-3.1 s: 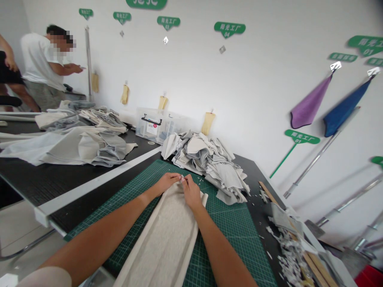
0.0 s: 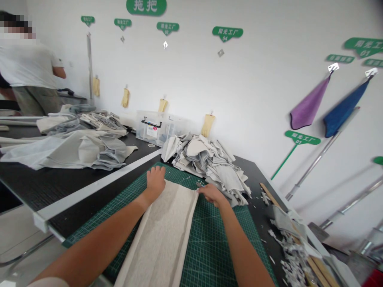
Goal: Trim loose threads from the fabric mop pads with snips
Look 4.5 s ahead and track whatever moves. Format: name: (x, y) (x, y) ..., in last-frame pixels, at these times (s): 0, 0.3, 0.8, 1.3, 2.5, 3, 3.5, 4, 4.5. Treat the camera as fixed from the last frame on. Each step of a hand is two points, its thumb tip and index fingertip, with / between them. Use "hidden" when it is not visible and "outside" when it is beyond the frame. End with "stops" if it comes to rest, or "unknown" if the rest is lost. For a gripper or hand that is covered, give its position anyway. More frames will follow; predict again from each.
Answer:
left hand: (161, 175)/(166, 174) (189, 185)/(192, 181) (197, 191)/(197, 192) (197, 190)/(195, 190) (196, 188)/(196, 192) (195, 186)/(195, 190) stops

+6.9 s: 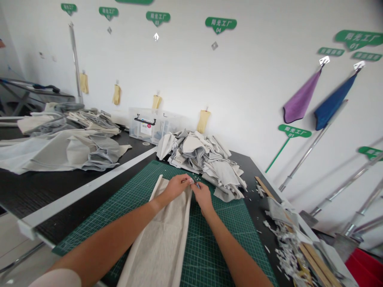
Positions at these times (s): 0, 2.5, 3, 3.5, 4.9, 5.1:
off-white fabric mop pad: (162, 230) (177, 211) (178, 211) (174, 209) stops
blue-handled thread snips: (197, 184) (227, 204) (229, 201) hidden (230, 204) (231, 204)
left hand: (191, 180)/(192, 182) (155, 179)/(151, 181) (191, 183)/(192, 182) (220, 204)/(220, 199) (221, 201)/(220, 200) (219, 199)/(220, 202)
right hand: (193, 184)/(195, 190) (222, 202)/(222, 204) (223, 198)/(222, 204) unknown

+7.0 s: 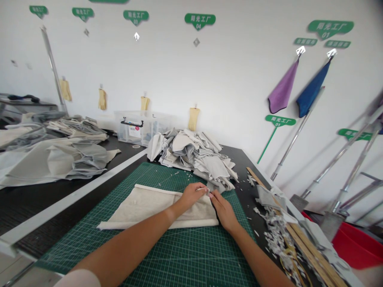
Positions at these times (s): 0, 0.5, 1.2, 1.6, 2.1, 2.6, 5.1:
off-white fabric mop pad: (163, 207) (163, 207) (163, 208) (162, 207) (163, 207) (163, 207) (178, 213)
left hand: (207, 189)/(209, 191) (208, 191)/(209, 192) (208, 192)/(210, 193) (207, 190)/(209, 191) (208, 191)/(209, 192) (207, 190)/(209, 192) (200, 146)/(201, 147)

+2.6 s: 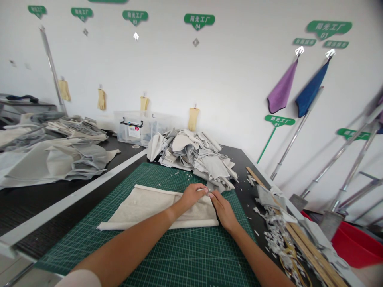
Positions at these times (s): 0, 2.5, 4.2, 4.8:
off-white fabric mop pad: (163, 207) (178, 213) (172, 220) (165, 217)
blue-handled thread snips: (211, 193) hidden (277, 171) (225, 180)
left hand: (207, 190)/(209, 192) (200, 146)/(201, 147) (151, 105)/(149, 108) (169, 116)/(168, 120)

